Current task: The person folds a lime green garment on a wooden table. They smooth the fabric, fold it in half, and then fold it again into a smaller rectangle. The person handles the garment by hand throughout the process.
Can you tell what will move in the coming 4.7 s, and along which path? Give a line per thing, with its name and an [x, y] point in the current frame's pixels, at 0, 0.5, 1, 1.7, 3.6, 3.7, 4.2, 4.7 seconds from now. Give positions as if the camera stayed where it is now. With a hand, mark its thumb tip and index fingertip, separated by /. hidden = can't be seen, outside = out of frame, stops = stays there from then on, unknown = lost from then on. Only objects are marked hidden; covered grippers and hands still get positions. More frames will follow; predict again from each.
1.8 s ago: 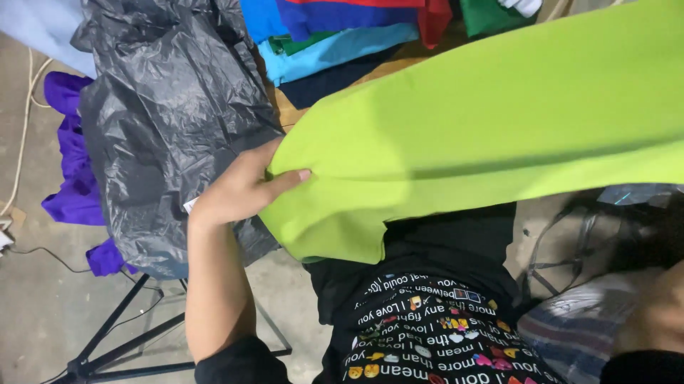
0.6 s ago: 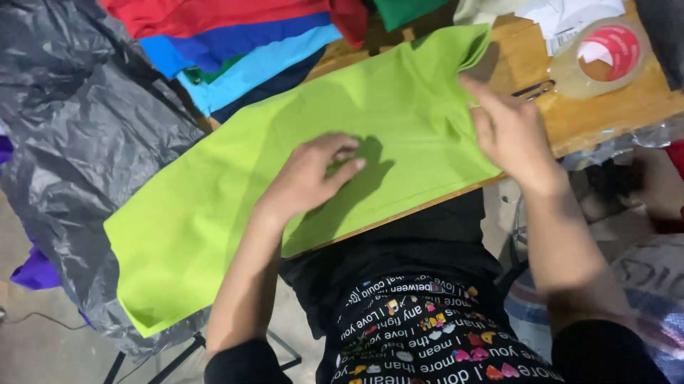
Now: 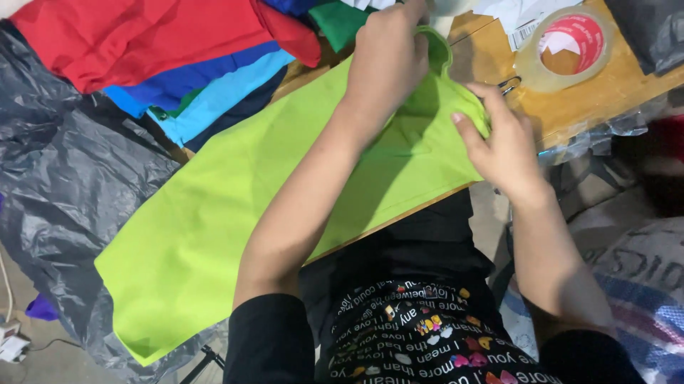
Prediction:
lime green garment: [291, 171] [313, 173] [309, 186] [309, 186] [297, 184] [295, 185] [298, 189] [303, 185]
left hand: [404, 44]/[422, 29] [412, 172]/[414, 148] [328, 240]/[334, 226] [311, 240]/[319, 230] [300, 239]/[303, 227] [306, 237]/[307, 225] [353, 222]/[356, 205] [356, 215]/[365, 206]
right hand: [455, 118]/[464, 92] [493, 99]/[495, 82] [477, 178]/[467, 161] [421, 188]/[416, 182] unknown

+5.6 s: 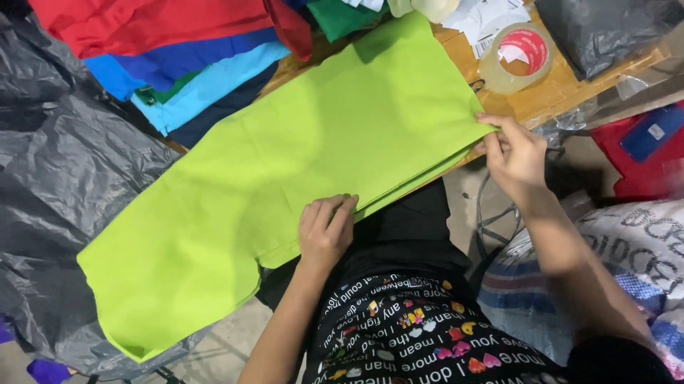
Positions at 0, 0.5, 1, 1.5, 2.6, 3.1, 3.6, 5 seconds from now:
lime green garment: [291, 173] [297, 174] [292, 177] [291, 181] [280, 186] [274, 174] [278, 178] [247, 198]
left hand: [348, 203]/[354, 200] [355, 209]/[359, 204] [356, 217]/[348, 200] [92, 250]/[64, 260] [133, 283]/[140, 297] [83, 264]/[68, 253] [52, 231]/outside [119, 310]/[101, 301]
right hand: [489, 130]/[476, 121] [502, 136]/[488, 135] [367, 161]/[357, 144] [295, 89]/[288, 72] [318, 89]/[310, 86] [316, 89]/[308, 85] [312, 84]/[303, 81] [98, 198]/[103, 186]

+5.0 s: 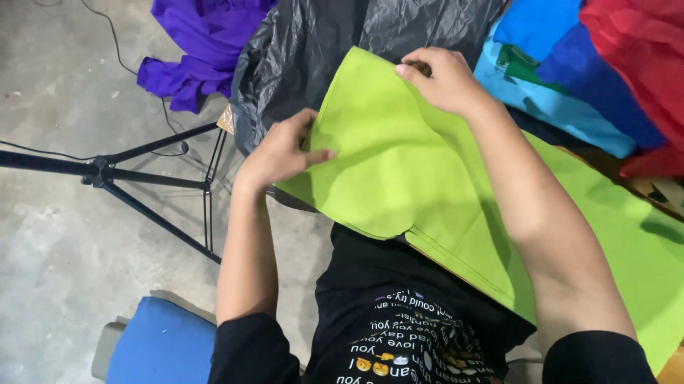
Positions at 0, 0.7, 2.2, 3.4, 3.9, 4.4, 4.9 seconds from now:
lime green garment: [486, 203] [491, 208] [498, 216] [487, 206] [482, 199] [471, 204] [472, 195]
left hand: [335, 154]/[327, 130] [330, 185]/[323, 160] [392, 143]/[379, 113] [336, 150]/[324, 130] [303, 147]/[289, 116] [298, 163]/[299, 149] [298, 172]/[293, 184]
right hand: [399, 71]/[403, 66] [388, 68]/[392, 70] [442, 33]/[427, 19] [418, 63]/[428, 78] [408, 159]/[427, 151] [374, 85]/[361, 78] [379, 58]/[345, 59]

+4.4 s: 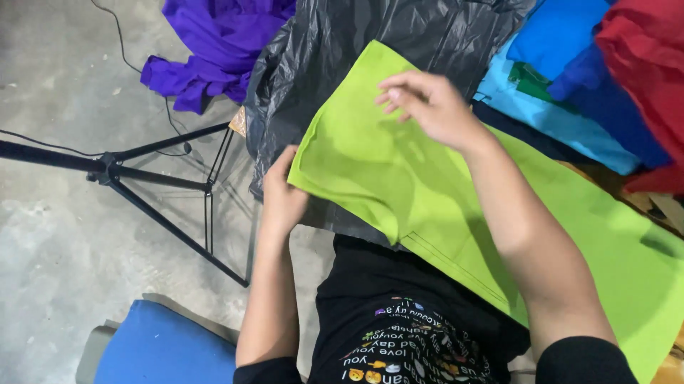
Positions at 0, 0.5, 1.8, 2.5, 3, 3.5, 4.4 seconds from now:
lime green garment: [486, 213] [486, 205] [475, 190] [476, 195] [502, 200] [475, 203] [495, 214]
left hand: [314, 166]/[316, 152] [314, 175]/[307, 187] [311, 165]/[306, 176] [298, 150]/[287, 142] [312, 150]/[294, 138] [502, 141]/[510, 124] [485, 125]/[480, 113]
right hand: [393, 92]/[381, 84] [396, 65]/[361, 64] [395, 27]/[401, 25] [433, 69]/[430, 60] [636, 281]/[655, 277] [653, 299]/[665, 302] [643, 229]/[645, 228]

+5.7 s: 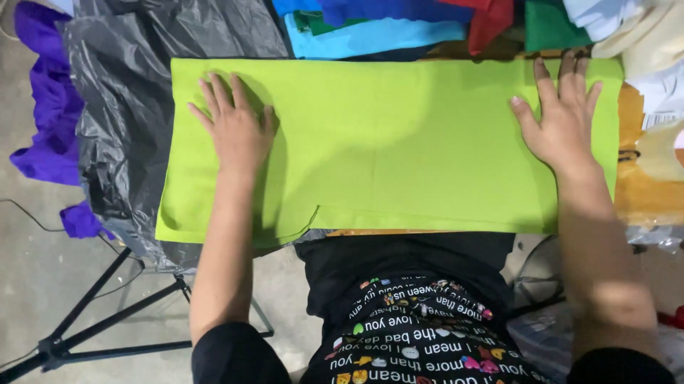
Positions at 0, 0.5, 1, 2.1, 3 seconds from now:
lime green garment: [387, 146] [398, 142] [402, 148] [395, 144] [397, 143]
left hand: [278, 103]/[244, 69] [383, 187]/[384, 166] [385, 212]/[390, 203] [377, 210]/[388, 198] [366, 205]/[384, 193]
right hand: [519, 97]/[540, 60] [507, 146]/[529, 114] [611, 225]/[615, 214] [489, 211]/[475, 203] [568, 216]/[558, 211]

